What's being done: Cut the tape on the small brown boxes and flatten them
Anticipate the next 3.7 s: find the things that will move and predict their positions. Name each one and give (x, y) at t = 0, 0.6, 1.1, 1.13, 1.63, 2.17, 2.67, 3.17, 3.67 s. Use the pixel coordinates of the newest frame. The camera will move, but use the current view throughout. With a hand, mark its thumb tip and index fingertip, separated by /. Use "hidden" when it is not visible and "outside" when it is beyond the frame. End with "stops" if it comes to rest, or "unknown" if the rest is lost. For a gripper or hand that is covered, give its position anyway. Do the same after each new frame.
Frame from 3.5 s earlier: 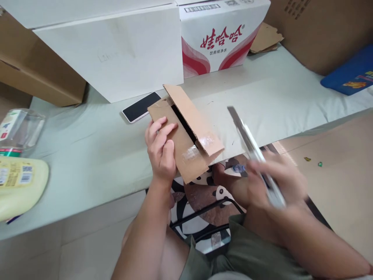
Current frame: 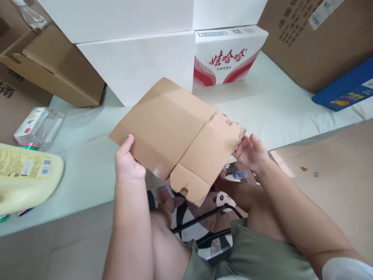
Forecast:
small brown cardboard box: (178, 138) (301, 107) (277, 57) stops
small brown cardboard box: (58, 68) (58, 68) (58, 68) (58, 68) (58, 68) (58, 68) (70, 65) (182, 160) (200, 145)
right hand: (241, 136)/(231, 137) (305, 139)/(316, 140) unknown

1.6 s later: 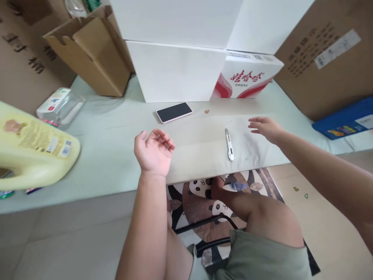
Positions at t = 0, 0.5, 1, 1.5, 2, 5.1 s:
small brown cardboard box: (93, 56) (93, 56) (103, 56) (200, 160) (217, 148) (208, 143)
left hand: (144, 130)/(158, 135) (89, 143)/(105, 148) (61, 153)/(75, 156) (89, 137)/(102, 135) (168, 121)/(179, 124) (186, 147)/(185, 155)
right hand: (247, 125)/(248, 121) (122, 99)/(114, 95) (86, 71)/(75, 55) (225, 166)/(213, 163) (264, 151)/(264, 146) unknown

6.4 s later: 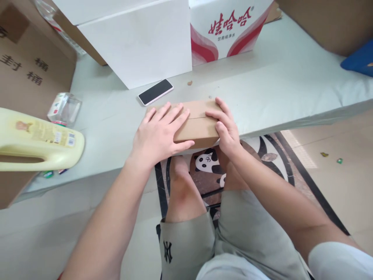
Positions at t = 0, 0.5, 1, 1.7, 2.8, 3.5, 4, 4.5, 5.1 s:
white utility knife: hidden (216, 111) (216, 111) (216, 111) (260, 145) (223, 168) (207, 172) (213, 172) (221, 173)
small brown cardboard box: (192, 124) (160, 107) (167, 108) (190, 122) (194, 121) stops
left hand: (191, 140)/(190, 111) (138, 139)/(123, 102) (143, 120)/(162, 117) (183, 85)/(184, 72) (193, 90)/(191, 79) stops
right hand: (217, 124)/(205, 114) (193, 145)/(190, 128) (196, 152)/(187, 131) (194, 151)/(183, 142) (271, 167)/(265, 157) (211, 181)/(217, 170) (202, 176)/(198, 166) (201, 176)/(203, 170) (211, 177)/(211, 170)

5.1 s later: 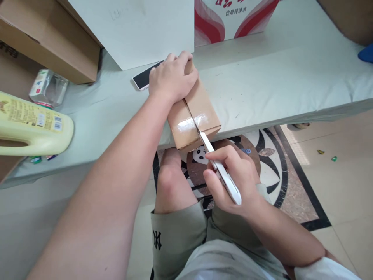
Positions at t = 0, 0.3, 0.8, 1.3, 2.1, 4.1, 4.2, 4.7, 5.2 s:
white utility knife: (220, 167) (257, 174) (230, 107) (224, 100) stops
small brown cardboard box: (192, 110) (193, 111) (188, 111) (166, 120) (177, 143) (190, 170) (191, 168) (201, 155) (233, 97)
left hand: (193, 71)/(194, 62) (193, 72)/(194, 63) (197, 74)/(187, 53) unknown
right hand: (207, 171)/(208, 163) (252, 185)/(242, 167) (224, 126)/(229, 105) (199, 152)/(196, 138) (208, 167)/(214, 146) (248, 164)/(236, 161) (249, 161)/(238, 161) (249, 172)/(241, 174) unknown

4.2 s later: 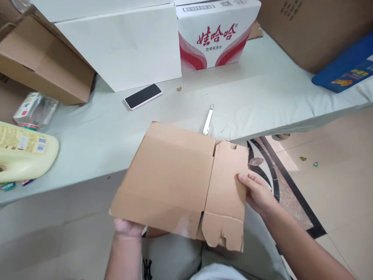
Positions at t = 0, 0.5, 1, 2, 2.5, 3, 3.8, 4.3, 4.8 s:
small brown cardboard box: (182, 185) (192, 172) (216, 120) (259, 30) stops
small brown cardboard box: (50, 62) (50, 62) (50, 62) (50, 62) (56, 76) (97, 100) (179, 148) (181, 149) (181, 145)
left hand: (115, 202)/(123, 191) (153, 182)/(154, 175) (162, 172)/(162, 172) (53, 227)/(71, 220) outside/(33, 229) (14, 227)/(51, 213) (122, 139)/(125, 136) (125, 157)/(134, 158) (154, 170)/(141, 158)
right hand: (235, 176)/(227, 175) (237, 186)/(231, 188) unknown

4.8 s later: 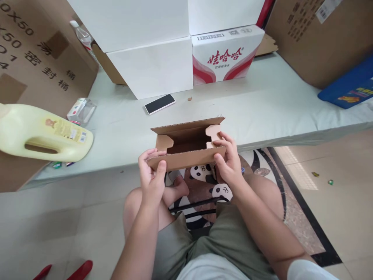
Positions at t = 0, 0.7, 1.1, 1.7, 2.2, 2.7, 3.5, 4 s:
white utility knife: (216, 122) (216, 122) (216, 122) (216, 122) (216, 122) (213, 126) (211, 149) (210, 139)
small brown cardboard box: (186, 145) (192, 146) (193, 146) (170, 125) (185, 131) (175, 137) (167, 137) hidden
left hand: (163, 159)/(154, 151) (186, 153)/(181, 135) (188, 169)/(185, 137) (164, 136)/(170, 136) (173, 142)/(165, 133) (192, 128)/(194, 119) (174, 125)/(170, 118) unknown
right hand: (213, 153)/(212, 144) (215, 146)/(224, 124) (214, 145)/(215, 133) (223, 144)/(209, 132) (208, 145)/(206, 137) (205, 138)/(203, 129) (210, 148)/(209, 147) (206, 132)/(205, 139)

